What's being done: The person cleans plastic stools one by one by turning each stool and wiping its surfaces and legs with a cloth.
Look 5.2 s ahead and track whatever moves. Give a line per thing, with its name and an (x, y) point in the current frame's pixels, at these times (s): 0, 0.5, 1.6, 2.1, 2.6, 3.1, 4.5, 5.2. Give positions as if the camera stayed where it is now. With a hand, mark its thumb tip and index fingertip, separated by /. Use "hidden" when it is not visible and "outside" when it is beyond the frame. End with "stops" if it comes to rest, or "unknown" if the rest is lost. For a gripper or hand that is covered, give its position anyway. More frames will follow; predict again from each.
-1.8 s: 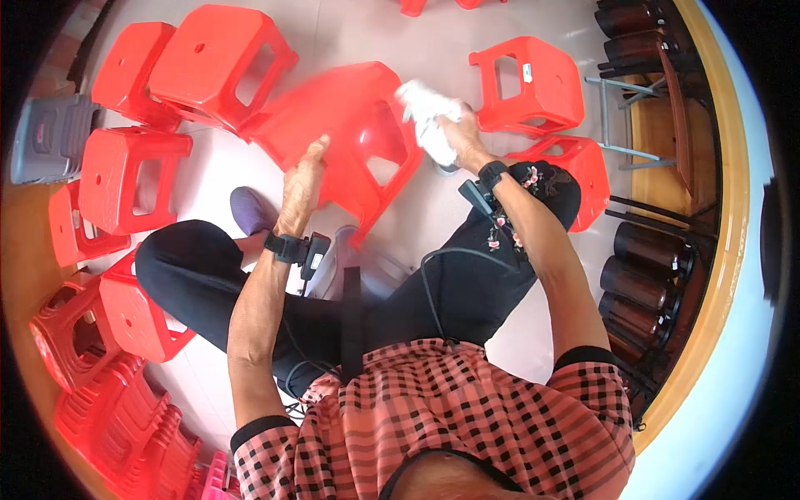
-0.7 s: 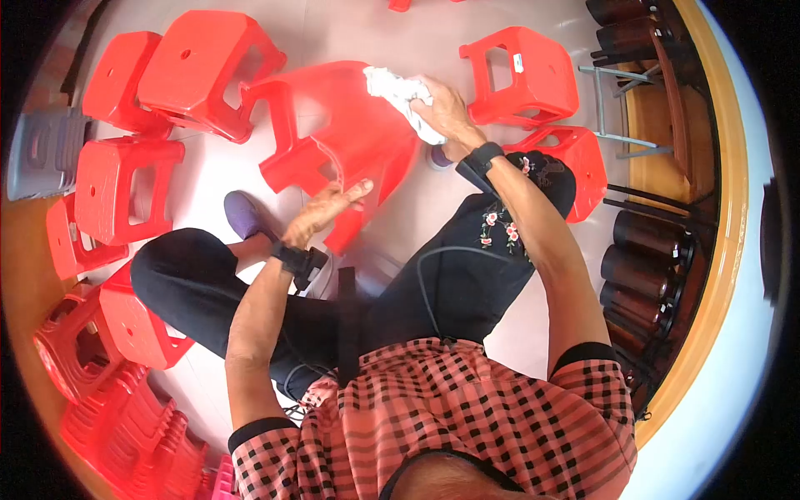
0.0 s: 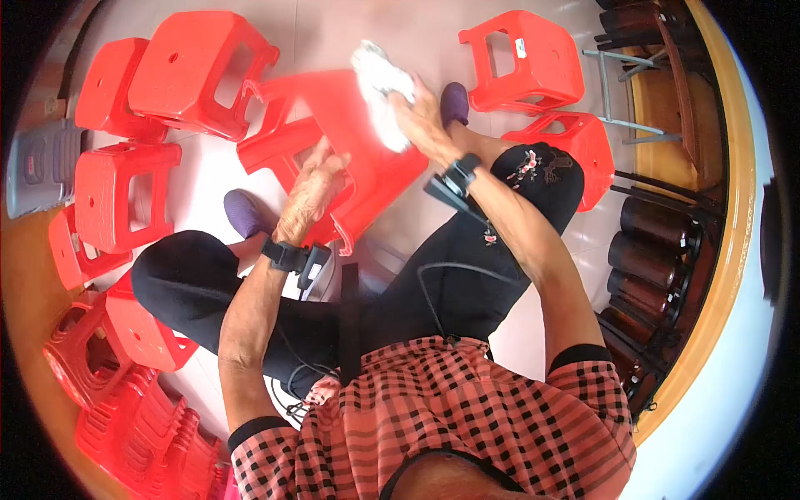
red plastic stool: (340, 144) (351, 132) (366, 160) (325, 121) (351, 107) (329, 127) (354, 140) (351, 135)
white cloth: (381, 92) (341, 143) (387, 78) (340, 79) (296, 122) (371, 112) (299, 115) (438, 138)
left hand: (344, 153)/(340, 134) (337, 156)/(344, 144) (369, 167)/(368, 154) (359, 166)/(353, 170) (367, 184)/(369, 180) (347, 186)/(354, 179) (365, 204)/(364, 187) (330, 129)/(330, 128)
right hand: (390, 96)/(389, 75) (357, 151)/(352, 126) (387, 77)/(394, 67) (364, 95)/(363, 67) (334, 150)/(341, 111) (371, 135)/(389, 94) (323, 133)/(314, 108) (438, 131)/(452, 128)

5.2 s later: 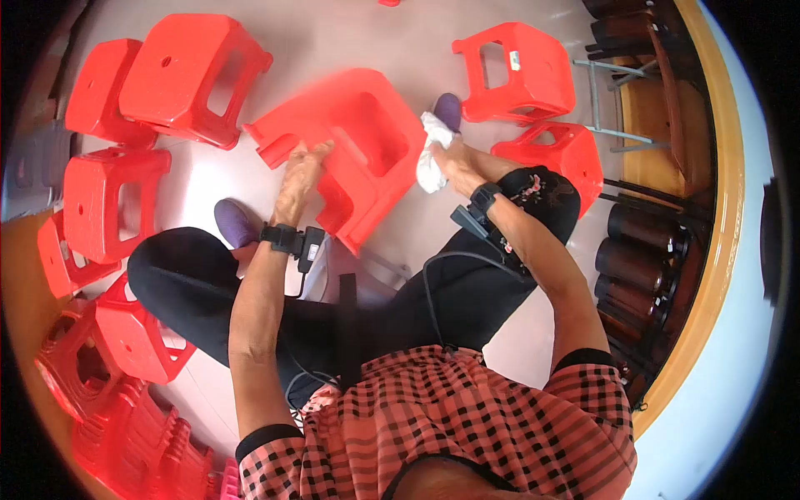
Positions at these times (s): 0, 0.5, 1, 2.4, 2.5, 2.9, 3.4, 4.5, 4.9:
red plastic stool: (348, 147) (343, 154) (331, 165) (328, 120) (331, 117) (336, 135) (346, 145) (345, 154) (339, 155)
white cloth: (432, 150) (353, 77) (356, 98) (391, 134) (392, 140) (324, 145) (302, 115) (302, 100) (394, 89)
left hand: (327, 142)/(326, 140) (369, 167)/(349, 183) (363, 187)/(350, 198) (330, 146)/(329, 123) (332, 149)/(330, 126) (331, 171)/(333, 153) (332, 176)/(324, 162) (351, 163)/(350, 165) (356, 191)/(353, 191)
right hand: (432, 143)/(446, 140) (355, 75)/(359, 60) (373, 115)/(377, 85) (405, 154)/(412, 119) (401, 161)/(408, 124) (337, 161)/(338, 126) (320, 136)/(319, 109) (330, 126)/(339, 88) (396, 97)/(405, 72)

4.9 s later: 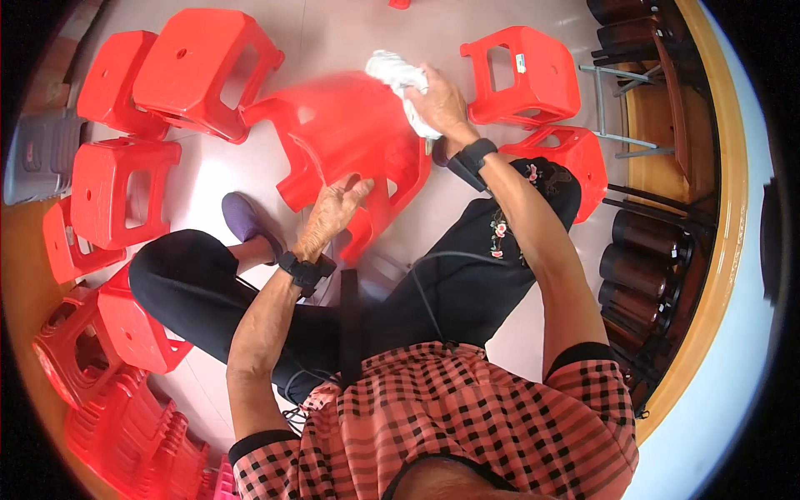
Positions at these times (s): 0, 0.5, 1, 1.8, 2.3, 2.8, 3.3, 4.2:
white cloth: (402, 85) (392, 119) (403, 153) (275, 100) (295, 139) (418, 190) (347, 76) (378, 197)
left hand: (363, 182)/(360, 183) (304, 138)/(328, 126) (360, 188)/(367, 164) (357, 181)/(358, 185) (327, 171)/(331, 158) (314, 150)/(317, 147) (312, 151)/(317, 146) (317, 147)/(322, 142)
right hand: (403, 93)/(412, 70) (401, 126)/(403, 100) (410, 151)/(410, 137) (286, 100)/(284, 86) (326, 149)/(313, 129) (429, 190)/(424, 174) (351, 85)/(361, 67) (390, 195)/(385, 174)

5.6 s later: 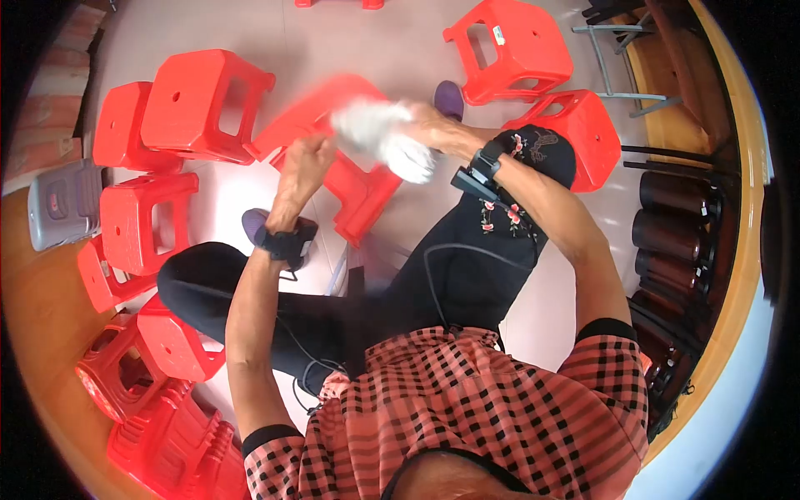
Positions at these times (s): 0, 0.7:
white cloth: (385, 137) (420, 40)
left hand: (331, 141)/(330, 151) (378, 114)/(376, 107)
right hand: (393, 126)/(398, 114) (438, 30)/(433, 23)

